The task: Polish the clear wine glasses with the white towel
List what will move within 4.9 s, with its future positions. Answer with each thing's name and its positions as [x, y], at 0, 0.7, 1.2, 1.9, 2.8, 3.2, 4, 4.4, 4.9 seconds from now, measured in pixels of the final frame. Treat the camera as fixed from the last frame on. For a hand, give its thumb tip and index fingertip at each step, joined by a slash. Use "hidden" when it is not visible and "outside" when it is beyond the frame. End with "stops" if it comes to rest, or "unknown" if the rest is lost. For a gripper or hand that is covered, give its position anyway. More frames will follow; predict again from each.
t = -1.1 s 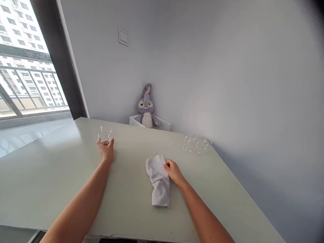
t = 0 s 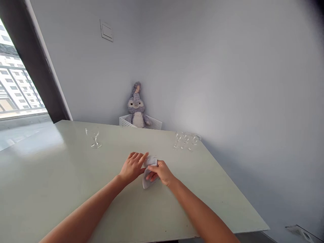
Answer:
white towel: [149, 172] [155, 171] [158, 173] [160, 163] [147, 163] [148, 175] [138, 172] [133, 182] [131, 196]
clear wine glass: [149, 161] [153, 161] [155, 164] [147, 164] [150, 155] [144, 158] [126, 148] [131, 148] [142, 157]
left hand: [146, 166]/[149, 155] [150, 169]/[148, 162] [151, 170]/[151, 167] [145, 168]/[144, 171] [143, 166]/[145, 151] [144, 160]/[149, 156] [127, 145]/[125, 145] [136, 151]/[127, 143] [147, 162]/[140, 150]
right hand: [148, 165]/[147, 166] [155, 163]/[153, 163] [158, 169]/[155, 168] [158, 177]/[154, 165] [150, 160]/[145, 155] [150, 164]/[149, 171] [136, 188]/[134, 173] [136, 191]/[134, 180] [149, 165]/[148, 160]

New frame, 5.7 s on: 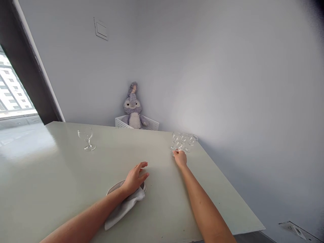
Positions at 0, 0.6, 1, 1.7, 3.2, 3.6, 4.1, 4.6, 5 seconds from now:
white towel: [126, 204] [126, 204] [120, 200] [158, 171] [152, 176] [150, 174] [150, 176] [155, 162] [149, 163]
clear wine glass: [87, 140] [87, 140] [85, 139] [142, 155] [143, 174] [145, 168] [144, 168] [140, 169] [142, 169]
left hand: [147, 173]/[149, 165] [112, 150]/[106, 147] [98, 139]/[78, 138] [143, 161]/[138, 148] [144, 172]/[144, 182] [143, 171]/[142, 172] [143, 171]/[142, 168] [141, 166]/[142, 173] [142, 174]/[139, 180]
right hand: [175, 152]/[174, 154] [166, 163]/[168, 162] [121, 225]/[120, 206] [163, 159]/[159, 160] [153, 177]/[148, 175] [150, 174]/[147, 170] [152, 166]/[151, 169] [158, 161]/[157, 165] [147, 171]/[142, 166]

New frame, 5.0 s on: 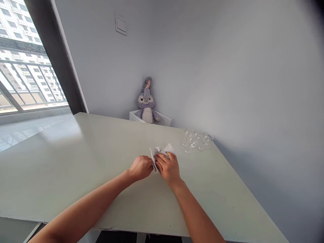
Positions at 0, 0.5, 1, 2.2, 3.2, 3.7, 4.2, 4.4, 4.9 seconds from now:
white towel: [161, 155] [160, 158] [160, 164] [154, 171] [162, 153] [154, 163] [159, 178] [158, 195] [158, 195]
clear wine glass: [154, 159] [161, 153] [162, 150] [155, 153] [148, 147] [148, 147] [146, 148] [143, 146] [193, 147]
left hand: [153, 165]/[150, 169] [154, 158]/[156, 149] [156, 158]/[159, 151] [152, 154]/[155, 159] [148, 149]/[148, 146] [150, 150]/[148, 146] [153, 156]/[149, 145] [151, 153]/[145, 142] [160, 167]/[159, 152]
right hand: [158, 162]/[154, 157] [165, 155]/[163, 154] [163, 157]/[159, 156] [160, 158]/[156, 159] [157, 162]/[155, 159] [160, 157]/[160, 156] [162, 166]/[159, 168] [168, 162]/[164, 160] [189, 156]/[186, 160]

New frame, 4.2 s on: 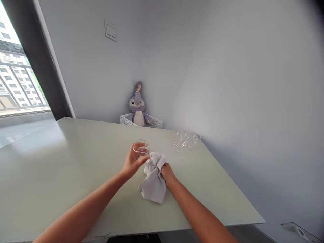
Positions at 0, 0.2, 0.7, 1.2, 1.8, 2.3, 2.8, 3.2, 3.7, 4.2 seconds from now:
white towel: [154, 179] [154, 195] [154, 195] [154, 195] [154, 195] [160, 163] [152, 182] [152, 151] [91, 138] [60, 155]
clear wine glass: [141, 149] [138, 147] [184, 146] [189, 144] stops
left hand: [148, 157]/[144, 146] [146, 154]/[140, 144] [155, 168]/[153, 154] [150, 168]/[152, 160] [152, 170]/[157, 163] [155, 163]/[162, 148] [163, 193]/[165, 178] [161, 158]/[159, 150] [105, 139]/[101, 135] [82, 154]/[76, 149]
right hand: [156, 167]/[154, 169] [162, 162]/[158, 161] [181, 155]/[179, 159] [187, 150]/[187, 153] [175, 162]/[173, 162] [166, 169]/[162, 166] [175, 191]/[171, 191] stops

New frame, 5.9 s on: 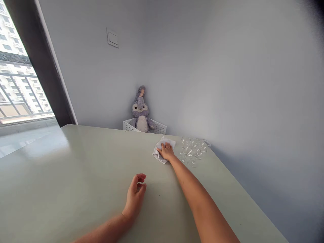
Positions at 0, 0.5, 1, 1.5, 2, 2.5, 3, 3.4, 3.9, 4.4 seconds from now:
white towel: [164, 150] [181, 200] [235, 217] [166, 210] [159, 214] [161, 219] stops
clear wine glass: [184, 152] [184, 152] [184, 152] [184, 152] [184, 152] [184, 152] [180, 156] [161, 159] [161, 159] [117, 145]
clear wine glass: hidden hidden hidden hidden hidden hidden hidden [184, 146] [172, 147] [171, 149]
left hand: [144, 185]/[145, 179] [144, 185]/[145, 179] [144, 185]/[146, 180] [160, 221]/[166, 218] [144, 198]/[145, 198] [153, 197]/[156, 197] [147, 186]/[150, 183] [143, 181]/[143, 177] [162, 167]/[158, 155] [122, 149]/[122, 146]
right hand: [157, 148]/[163, 144] [174, 205]/[172, 183] [227, 207]/[235, 207] [170, 211]/[169, 196] [168, 221]/[167, 200] [184, 183]/[181, 175] [176, 163]/[176, 159] [180, 155]/[179, 151] [169, 159]/[167, 153] [168, 160]/[165, 155]

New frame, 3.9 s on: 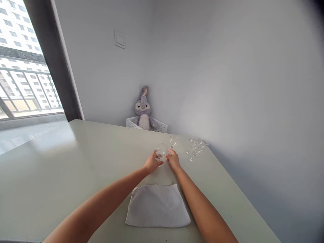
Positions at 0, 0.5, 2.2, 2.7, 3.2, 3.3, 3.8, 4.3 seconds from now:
clear wine glass: [160, 154] [121, 140] [104, 135] stops
clear wine glass: [192, 153] [192, 153] [192, 151] [190, 151] [189, 151] [184, 152] [157, 153] [140, 155]
clear wine glass: [172, 144] [171, 146] [150, 151] [102, 142] [98, 141] stops
left hand: [162, 161]/[159, 151] [125, 144]/[125, 141] [154, 154]/[153, 153] [110, 145]/[107, 144] [102, 147]/[97, 144] [104, 149]/[100, 145] [156, 162]/[154, 154] [143, 161]/[143, 161]
right hand: [168, 155]/[167, 150] [168, 156]/[165, 152] [190, 159]/[191, 154] unknown

